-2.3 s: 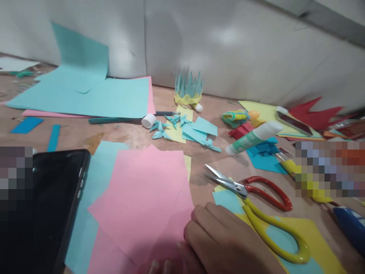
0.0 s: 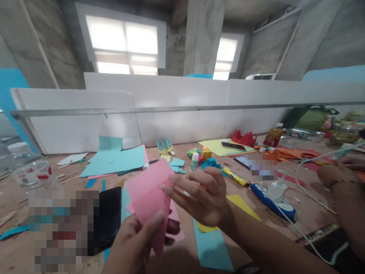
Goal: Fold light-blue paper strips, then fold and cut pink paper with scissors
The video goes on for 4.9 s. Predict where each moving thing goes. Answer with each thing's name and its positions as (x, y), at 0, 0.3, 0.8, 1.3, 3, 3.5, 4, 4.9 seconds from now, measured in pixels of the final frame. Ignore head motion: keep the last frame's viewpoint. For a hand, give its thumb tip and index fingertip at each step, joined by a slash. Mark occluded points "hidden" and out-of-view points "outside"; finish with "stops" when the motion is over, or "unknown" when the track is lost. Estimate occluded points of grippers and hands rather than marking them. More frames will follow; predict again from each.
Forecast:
small pink paper sheet: (151, 198) (165, 173) (164, 174) (165, 168) (141, 166) (121, 175) (130, 166) (135, 171)
scissors with red and yellow handles: (209, 192) (209, 192) (209, 192) (209, 192) (195, 194) (179, 191) (174, 207) (174, 211)
left hand: (161, 208)/(167, 215) (173, 186)/(169, 200) (166, 186)/(160, 199) (158, 183)/(156, 192) (150, 176)/(148, 186) (134, 172)/(132, 188) (145, 178)/(149, 181) (152, 188)/(155, 189)
right hand: (177, 187)/(166, 187) (165, 176)/(165, 190) (177, 165)/(174, 172) (177, 164)/(174, 170) (208, 195)/(198, 186) (171, 203)/(178, 195) (163, 227)/(165, 212) (171, 227)/(165, 216)

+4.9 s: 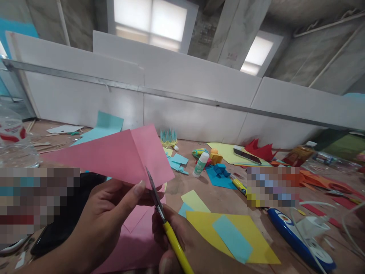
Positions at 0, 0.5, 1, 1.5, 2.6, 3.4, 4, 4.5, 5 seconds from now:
small pink paper sheet: (123, 158) (122, 157) (121, 159) (122, 161) (120, 170) (127, 175) (129, 176) (131, 184) (132, 189)
left hand: (142, 186)/(146, 188) (144, 187)/(150, 187) (144, 189)/(150, 189) (142, 188)/(151, 189) (139, 182)/(149, 191) (136, 180)/(136, 204) (135, 184)/(140, 201) (140, 187)/(145, 198) (146, 191)/(148, 205)
right hand: (157, 269)/(151, 228) (144, 258)/(155, 232) (143, 268)/(151, 232) (141, 265)/(153, 232) (143, 263)/(160, 236) (141, 270)/(159, 238) (151, 262)/(160, 239) (155, 263)/(155, 236) outside/(147, 233)

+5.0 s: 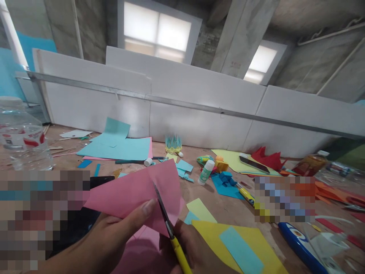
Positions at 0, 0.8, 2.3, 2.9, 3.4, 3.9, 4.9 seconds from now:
small pink paper sheet: (141, 195) (144, 198) (144, 198) (144, 198) (144, 199) (145, 206) (143, 209)
left hand: (155, 198)/(157, 212) (162, 203)/(167, 218) (158, 200)/(164, 214) (157, 200)/(166, 214) (156, 203)/(164, 213) (162, 212)/(171, 232) (166, 213)/(179, 238)
right hand: outside/(154, 241) outside/(152, 235) outside/(149, 232) outside/(150, 235) outside/(144, 236) (159, 270)/(153, 225) (159, 270)/(152, 219)

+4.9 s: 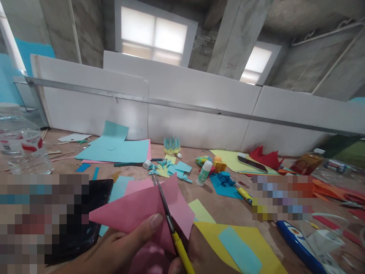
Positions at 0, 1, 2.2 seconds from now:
small pink paper sheet: (140, 211) (131, 205) (158, 191)
scissors with red and yellow handles: (174, 234) (176, 217) hidden
left hand: (163, 214)/(177, 239) (157, 196)/(161, 207) unknown
right hand: (157, 271)/(150, 221) (158, 236)/(161, 224) (174, 187)/(173, 188)

